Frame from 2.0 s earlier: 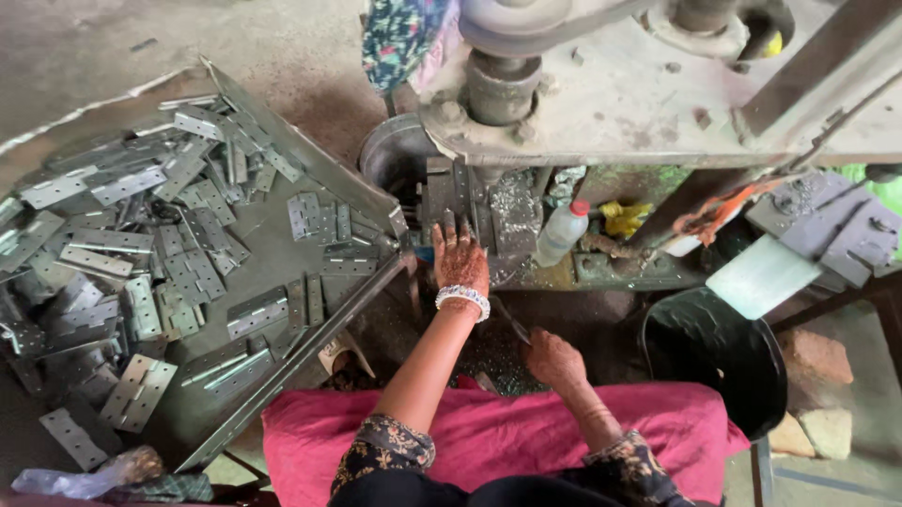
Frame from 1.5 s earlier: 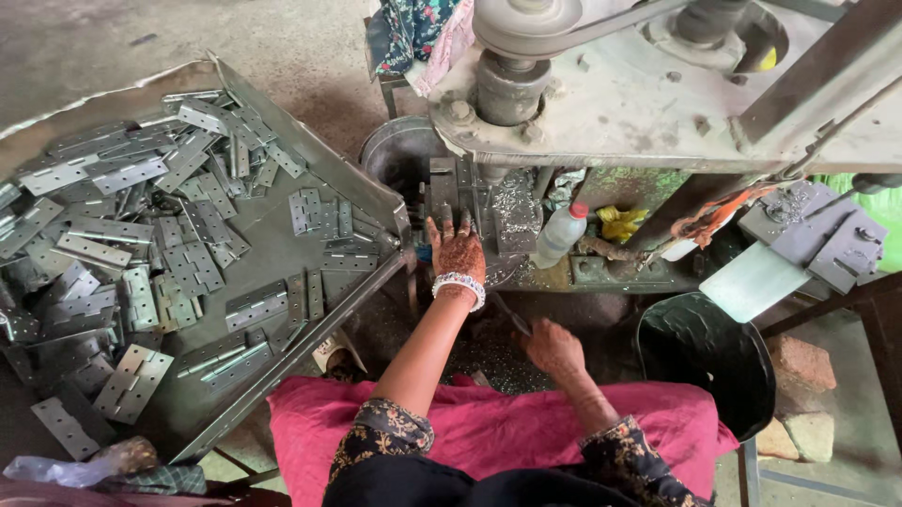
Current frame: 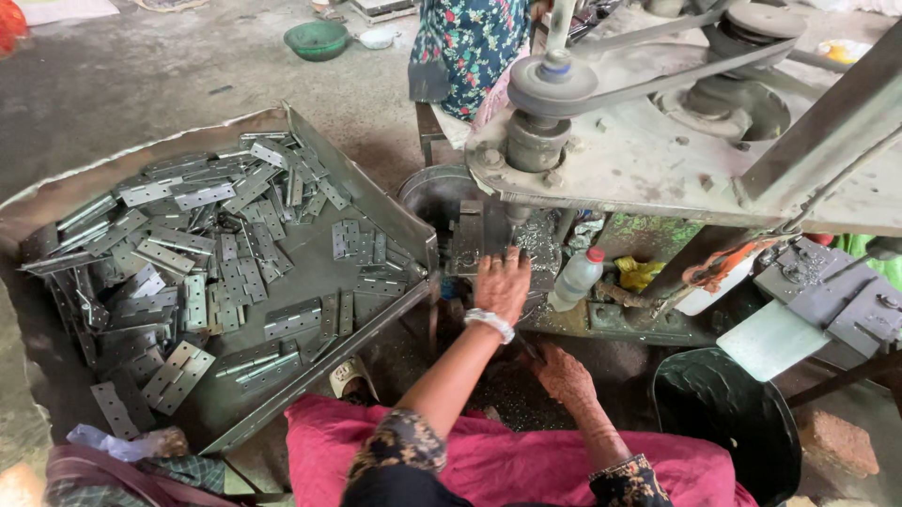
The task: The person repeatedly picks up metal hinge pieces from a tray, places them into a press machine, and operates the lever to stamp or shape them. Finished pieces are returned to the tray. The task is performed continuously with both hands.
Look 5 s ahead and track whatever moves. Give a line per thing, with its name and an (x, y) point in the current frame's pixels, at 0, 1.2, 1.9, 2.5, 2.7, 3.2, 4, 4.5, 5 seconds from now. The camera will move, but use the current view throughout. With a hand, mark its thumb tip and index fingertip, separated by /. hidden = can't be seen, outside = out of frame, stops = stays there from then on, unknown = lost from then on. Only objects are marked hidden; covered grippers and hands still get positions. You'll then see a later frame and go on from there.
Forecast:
metal press lever: (527, 346) (534, 378) (540, 382) (547, 340) (546, 339) (526, 337) (532, 369) (535, 363) (534, 381)
perforated steel hinge: (510, 256) (495, 255) (499, 231) (497, 228) (497, 228) (497, 228) (497, 228) hidden hidden
perforated steel hinge: (372, 248) (372, 248) (372, 248) (376, 242) (373, 249) (466, 274) (491, 261) (491, 259) (497, 248)
left hand: (517, 275)/(518, 258) (504, 276)/(498, 261) (511, 265)/(503, 253) (388, 247)/(366, 230) (380, 261)/(373, 253) (453, 276)/(455, 268) (508, 287)/(496, 269) (500, 287)/(496, 269) (507, 274)/(501, 256)
right hand: (526, 358)/(542, 349) (539, 388)/(552, 383) (541, 391)/(556, 385) (554, 320)/(565, 321) (551, 326)/(563, 325) (535, 333)/(549, 328) (535, 385)/(545, 378) stops

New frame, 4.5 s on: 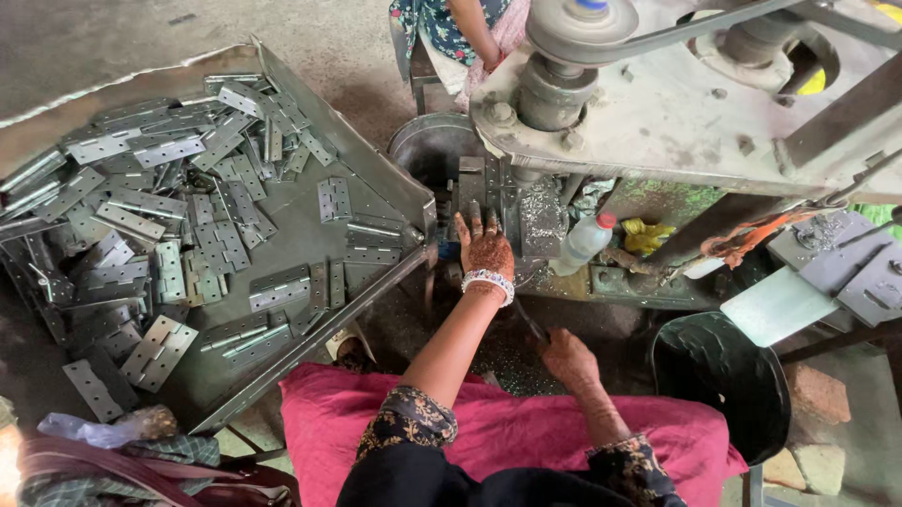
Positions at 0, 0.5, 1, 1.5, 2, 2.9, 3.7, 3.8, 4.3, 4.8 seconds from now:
metal press lever: (531, 324) (531, 341) (533, 340) (528, 317) (534, 317) (530, 341) (535, 344) (538, 342) (553, 312) (545, 307)
perforated steel hinge: (490, 220) (497, 208) (495, 195) (512, 221) (497, 219) (499, 212) (502, 186) stops
perforated steel hinge: (334, 199) (334, 199) (334, 199) (334, 199) (334, 199) (334, 199) (334, 199) (334, 199) (334, 194) (313, 213)
left hand: (499, 248)/(495, 228) (506, 234)/(500, 215) (506, 227)/(501, 211) (519, 236)/(515, 232) (507, 253)/(498, 246) (505, 245)/(498, 230) (512, 219)/(502, 199) (515, 220)/(506, 206) (342, 196)/(309, 177) (332, 212)/(303, 214)
right hand: (529, 341)/(546, 344) (526, 345)/(546, 340) (526, 354)/(545, 350) (525, 328)/(542, 315) (526, 334)/(547, 330) (534, 344)/(545, 334) (534, 348)/(550, 335) (535, 357)/(547, 350) (567, 297)/(574, 287) (556, 297)/(566, 292)

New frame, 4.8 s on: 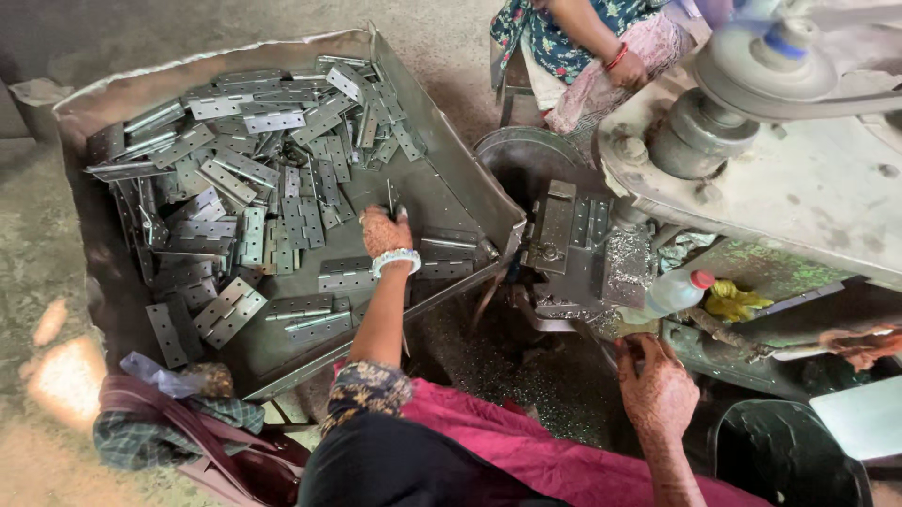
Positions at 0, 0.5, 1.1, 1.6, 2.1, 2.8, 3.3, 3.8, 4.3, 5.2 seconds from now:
metal press lever: (605, 352) (595, 345) (587, 358) (580, 384) (583, 378) (586, 355) (587, 358) (580, 381) (593, 360) (597, 360)
perforated steel hinge: (390, 206) (561, 277) (569, 254) (577, 244) (581, 230) (557, 285) (575, 276) (578, 263) (582, 236) (591, 221)
left hand: (405, 207)/(378, 203) (561, 294)/(566, 274) (574, 282)/(565, 275) (575, 268)/(576, 242) (573, 261)/(575, 233) (559, 300)/(565, 287) (576, 296)/(562, 289) (583, 287)/(568, 278) (573, 267)/(570, 258) (488, 271)/(479, 249)
right hand: (620, 344)/(631, 342) (605, 342)/(619, 344) (580, 379)/(599, 374) (580, 383)/(596, 386) (579, 389)/(595, 387) (581, 365)/(599, 362) (579, 367)/(604, 356) (579, 391)/(598, 391) (580, 394)/(601, 388) (594, 381)/(614, 377)

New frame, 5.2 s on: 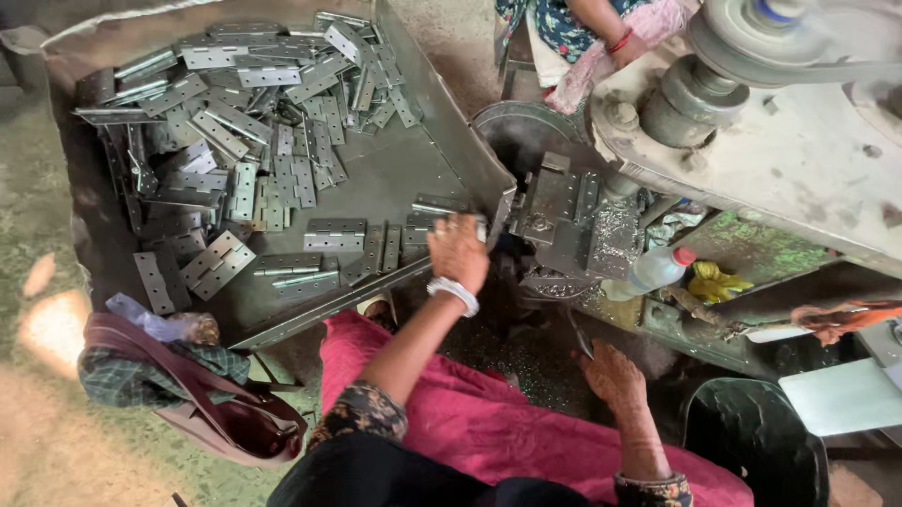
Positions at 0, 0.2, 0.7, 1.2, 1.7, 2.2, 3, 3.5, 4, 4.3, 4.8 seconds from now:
metal press lever: (581, 337) (581, 341) (579, 334) (581, 337) (570, 336) (570, 338) (573, 341) (568, 361) (577, 334) (571, 342) (576, 332)
perforated steel hinge: (420, 237) (422, 224) (426, 223) (429, 222) (544, 232) (562, 226) (574, 205) (577, 197) (591, 265) (573, 237) (568, 231)
left hand: (478, 243)/(471, 221) (435, 234)/(412, 206) (435, 239)/(417, 191) (441, 233)/(424, 207) (536, 252)/(547, 242) (564, 257)/(559, 244) (567, 242)/(566, 222) (574, 222)/(574, 203) (565, 268)/(573, 259) (580, 258)/(567, 259) (564, 258)/(559, 253)
right hand: (576, 357)/(596, 354) (577, 357)/(596, 352) (574, 352)/(592, 352) (576, 353)/(593, 351) (564, 354)/(582, 351) (565, 363)/(584, 361) (565, 366)/(584, 367) (567, 369)/(582, 373) (585, 333)/(599, 326) (566, 353)/(587, 340) (569, 352)/(588, 351)

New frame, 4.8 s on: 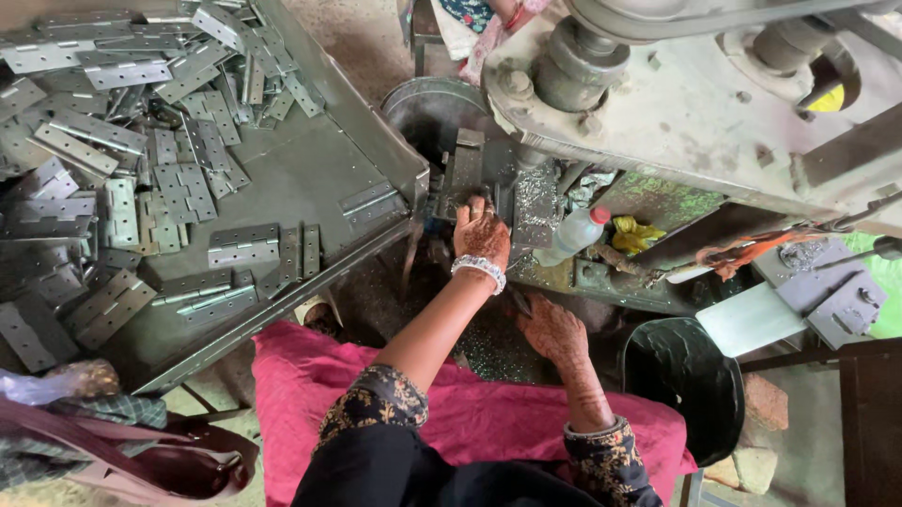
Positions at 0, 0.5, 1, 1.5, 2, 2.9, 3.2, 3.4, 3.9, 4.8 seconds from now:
metal press lever: (519, 301) (514, 321) (515, 329) (517, 325) (523, 294) (515, 290) (518, 296) (509, 331) (511, 326) (518, 315)
perforated steel hinge: (493, 206) (494, 193) (496, 180) (495, 170) (498, 165) (498, 165) (498, 165) (498, 165) hidden hidden
perforated steel hinge: (371, 204) (371, 204) (371, 204) (371, 204) (384, 208) (482, 206) (487, 204) (492, 201) (493, 189) (500, 175)
left hand: (496, 232)/(491, 228) (499, 221)/(491, 206) (497, 209)/(492, 186) (485, 199)/(482, 180) (391, 214)/(372, 171) (490, 213)/(485, 201) (499, 232)/(485, 205) (504, 232)/(491, 202) (493, 220)/(489, 198) (502, 210)/(493, 192)
right hand: (515, 323)/(532, 318) (517, 334)/(532, 335) (512, 335)/(529, 333) (508, 335)/(523, 327) (536, 290)/(545, 286) (523, 297)/(539, 289) (514, 318)/(532, 308) (508, 339)/(522, 339) (511, 335)/(528, 338) (518, 331)/(532, 320)

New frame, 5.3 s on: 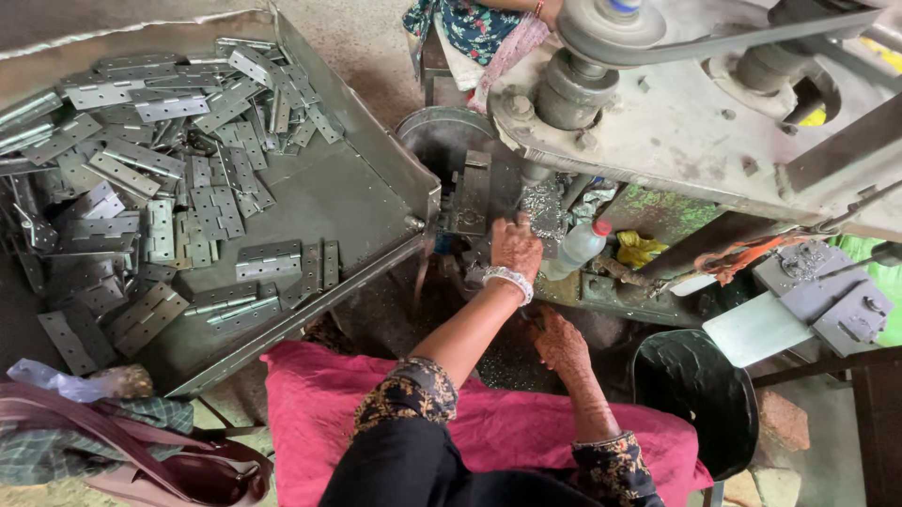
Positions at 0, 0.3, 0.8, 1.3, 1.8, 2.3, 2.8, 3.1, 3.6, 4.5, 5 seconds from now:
metal press lever: (530, 314) (524, 315) (519, 345) (526, 331) (532, 327) (536, 323) (531, 324) (523, 321) (512, 314) (517, 349) (518, 339)
perforated steel hinge: (519, 221) (499, 243) (502, 222) (504, 204) (507, 190) (505, 185) (505, 185) (505, 185) (505, 185) (505, 185) hidden
folded steel hinge: (331, 263) (331, 263) (331, 263) (331, 263) (331, 263) (331, 247) (332, 251) (327, 245) (483, 218) (497, 219) (495, 209)
open steel hinge: (269, 261) (269, 261) (269, 261) (269, 261) (269, 261) (269, 261) (282, 251) stops
left hand: (530, 240)/(523, 237) (501, 264)/(492, 250) (506, 248)/(494, 239) (500, 236)/(498, 224) (502, 225)/(498, 211) (350, 252)/(352, 242) (339, 248)/(300, 238) (336, 267)/(314, 252) (479, 230)/(474, 206) (505, 246)/(495, 218) (496, 241)/(495, 217)
right hand: (529, 328)/(540, 312) (517, 328)/(537, 315) (517, 355)/(531, 355) (524, 352)/(537, 349) (525, 353)/(544, 349) (548, 318)/(563, 304) (544, 327)/(552, 318) (533, 331)/(545, 316) (519, 332)/(539, 311) (517, 357)/(534, 348) (514, 351)/(534, 354)

